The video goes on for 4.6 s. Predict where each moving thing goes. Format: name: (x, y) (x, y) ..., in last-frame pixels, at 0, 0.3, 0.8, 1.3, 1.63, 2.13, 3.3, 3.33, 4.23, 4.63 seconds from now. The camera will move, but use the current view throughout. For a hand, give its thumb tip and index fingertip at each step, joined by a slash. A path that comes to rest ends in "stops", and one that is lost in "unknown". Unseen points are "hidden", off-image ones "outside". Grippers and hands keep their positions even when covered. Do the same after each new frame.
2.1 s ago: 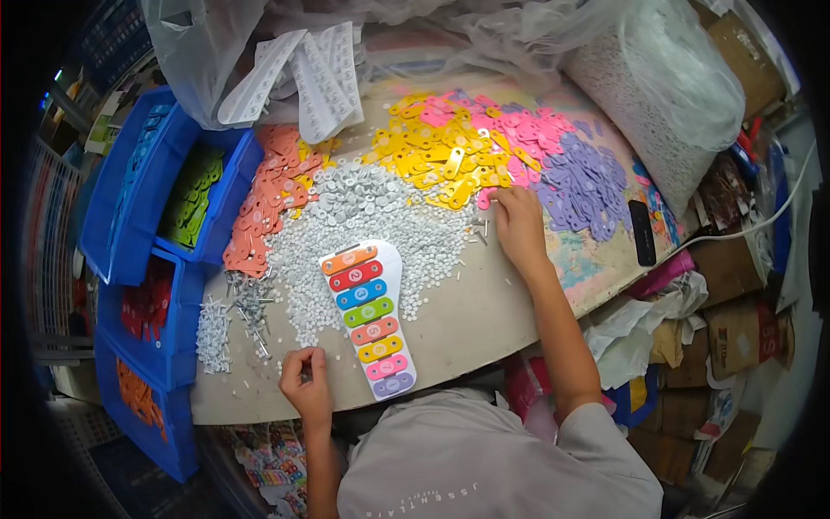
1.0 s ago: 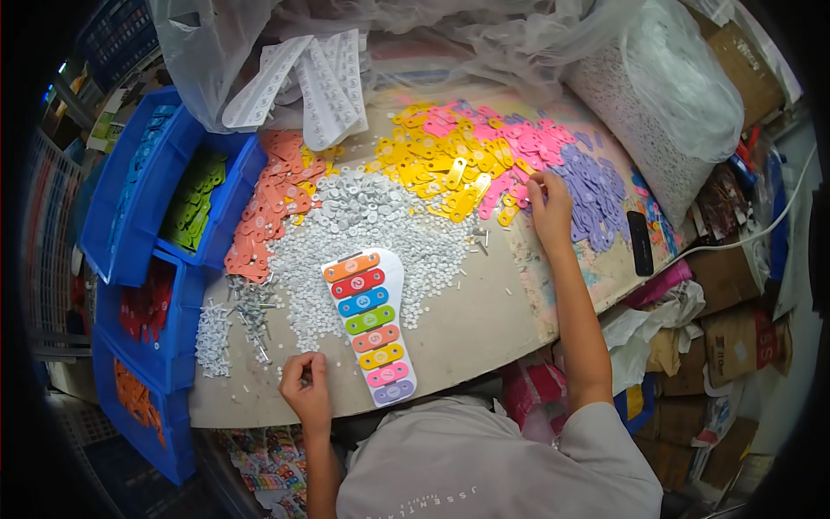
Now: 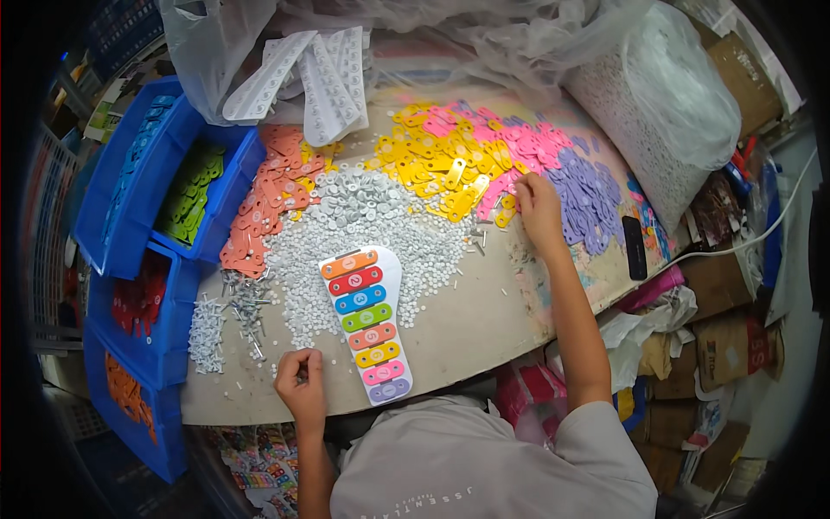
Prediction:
right hand: (516, 188)/(518, 188) (516, 197)/(520, 196) (517, 183)/(521, 184) (410, 245)/(409, 240) (391, 252)/(387, 249) (388, 254)/(382, 246) (462, 226)/(469, 226) (477, 218)/(483, 219) (467, 224)/(470, 219) (389, 266)/(394, 259)

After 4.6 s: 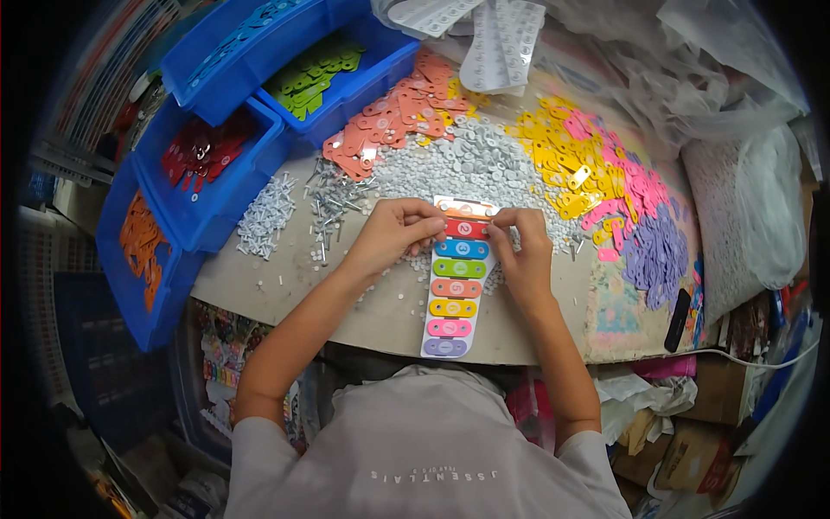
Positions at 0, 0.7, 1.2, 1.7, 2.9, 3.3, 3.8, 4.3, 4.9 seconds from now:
left hand: (442, 223)/(445, 223) (464, 223)/(446, 216) (449, 223)/(435, 213) (295, 193)/(301, 181) (424, 242)/(433, 240) (431, 240)/(441, 237) (445, 245)/(434, 227) (440, 245)/(431, 221) (371, 261)/(365, 235)
right hand: (495, 228)/(503, 224) (491, 227)/(507, 219) (485, 227)/(502, 218) (612, 238)/(614, 238) (498, 244)/(503, 242) (489, 248)/(498, 246) (484, 250)/(505, 216) (469, 248)/(489, 219) (573, 215)/(577, 208)

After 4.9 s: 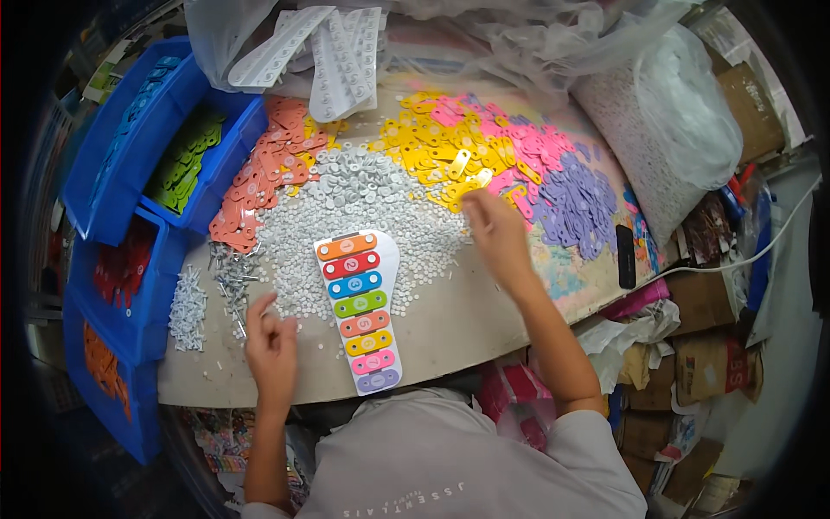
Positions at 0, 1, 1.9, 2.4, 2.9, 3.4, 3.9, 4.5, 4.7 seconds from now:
left hand: (288, 321)/(274, 299) (281, 343)/(282, 339) (284, 342)/(285, 338) (270, 336)/(270, 331) (204, 298)/(201, 293) (216, 300)/(210, 295) (324, 319)/(314, 315) (345, 305)/(343, 300) (354, 300)/(339, 284)
right hand: (465, 206)/(468, 197) (542, 172)/(548, 172) (533, 175)/(536, 174) (540, 172)/(541, 172) (486, 244)/(485, 243) (404, 296)/(403, 297) (392, 292)/(409, 292) (387, 294)/(395, 300) (387, 293)/(393, 298)

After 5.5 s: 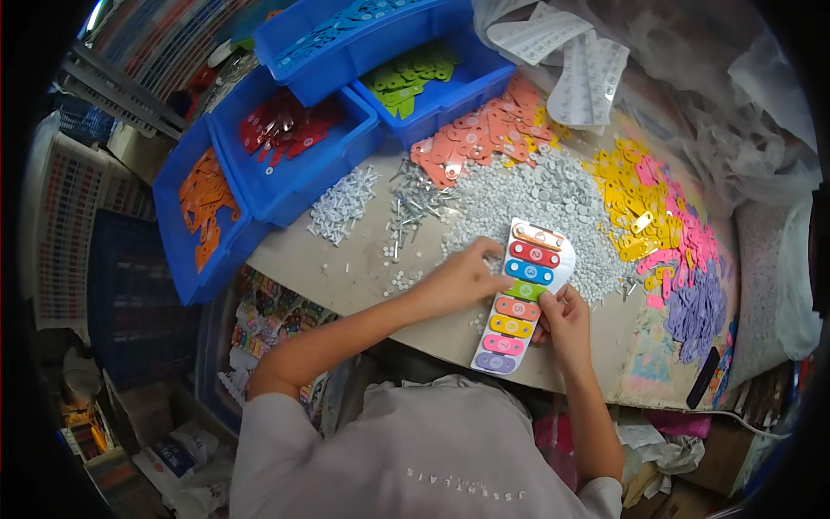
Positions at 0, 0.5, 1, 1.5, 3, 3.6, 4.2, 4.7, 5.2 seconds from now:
left hand: (502, 278)/(494, 254) (355, 214)/(347, 208) (408, 252)/(415, 247) (482, 310)/(487, 308) (508, 305)/(505, 277) (437, 289)/(437, 268) (373, 242)/(373, 230) (376, 235)/(378, 229) (488, 329)/(495, 325)
right hand: (547, 292)/(545, 299) (592, 301)/(591, 301) (674, 268)/(678, 267) (634, 296)/(639, 294) (518, 311)/(515, 327) (649, 269)/(651, 269) (681, 267)/(681, 270) (584, 320)/(585, 316) (528, 334)/(537, 334)

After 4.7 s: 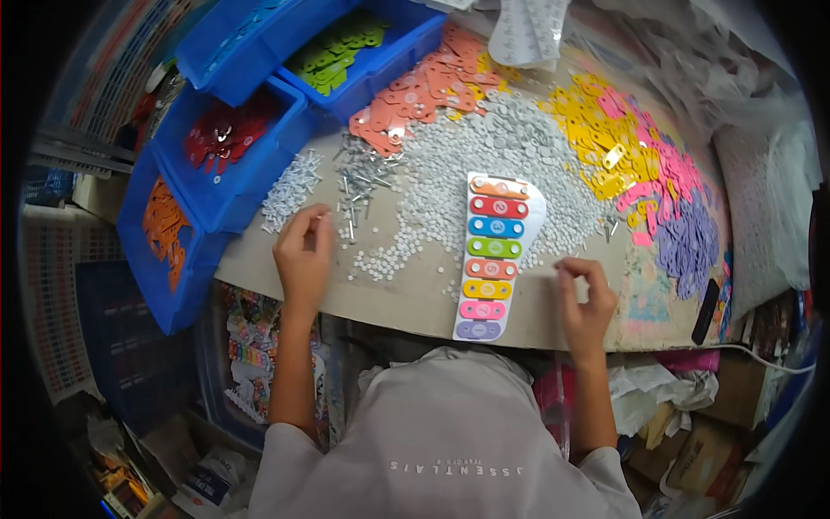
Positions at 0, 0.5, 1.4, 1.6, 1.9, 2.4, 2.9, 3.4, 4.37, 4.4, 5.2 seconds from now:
left hand: (329, 221)/(331, 214) (465, 297)/(472, 291) (475, 292)/(460, 253) (473, 290)/(461, 257) (472, 291)/(459, 259) (408, 272)/(405, 256) (383, 262)/(382, 257) (311, 232)/(307, 226) (463, 312)/(466, 309) (464, 311)/(467, 308) (467, 311)/(460, 280)
right hand: (568, 271)/(567, 266) (509, 295)/(518, 294) (498, 291)/(505, 289) (492, 293)/(493, 280) (492, 292)/(490, 277) (643, 195)/(646, 196) (671, 199)/(672, 195) (602, 273)/(594, 248) (503, 316)/(506, 315) (502, 316)/(505, 315) (484, 313)/(482, 312)

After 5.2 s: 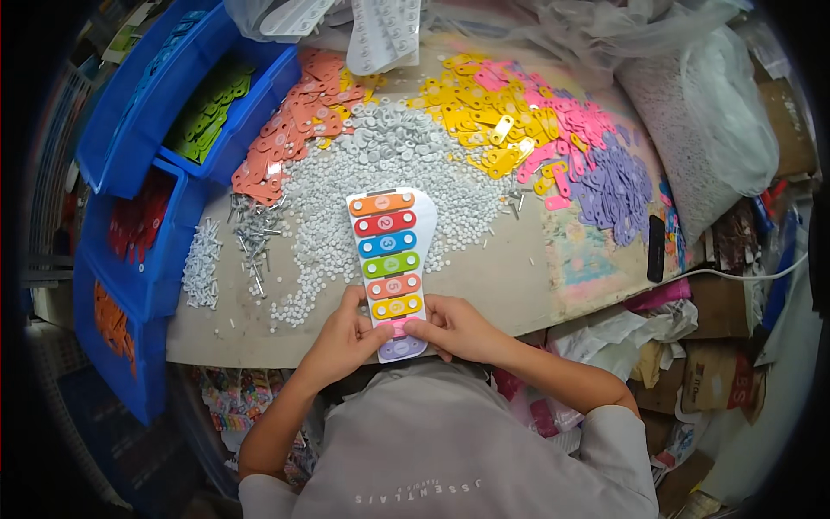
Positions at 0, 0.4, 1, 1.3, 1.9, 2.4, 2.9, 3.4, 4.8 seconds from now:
left hand: (390, 329)/(375, 300) (359, 323)/(349, 295) (328, 310)/(333, 311) stops
right hand: (406, 326)/(408, 324) (451, 272)/(455, 278) (556, 146)/(550, 126) (562, 129)/(557, 116) (561, 163)/(560, 144) (546, 153)/(547, 144) (542, 148)/(541, 127) (519, 125)/(529, 122) (524, 180)/(524, 173)

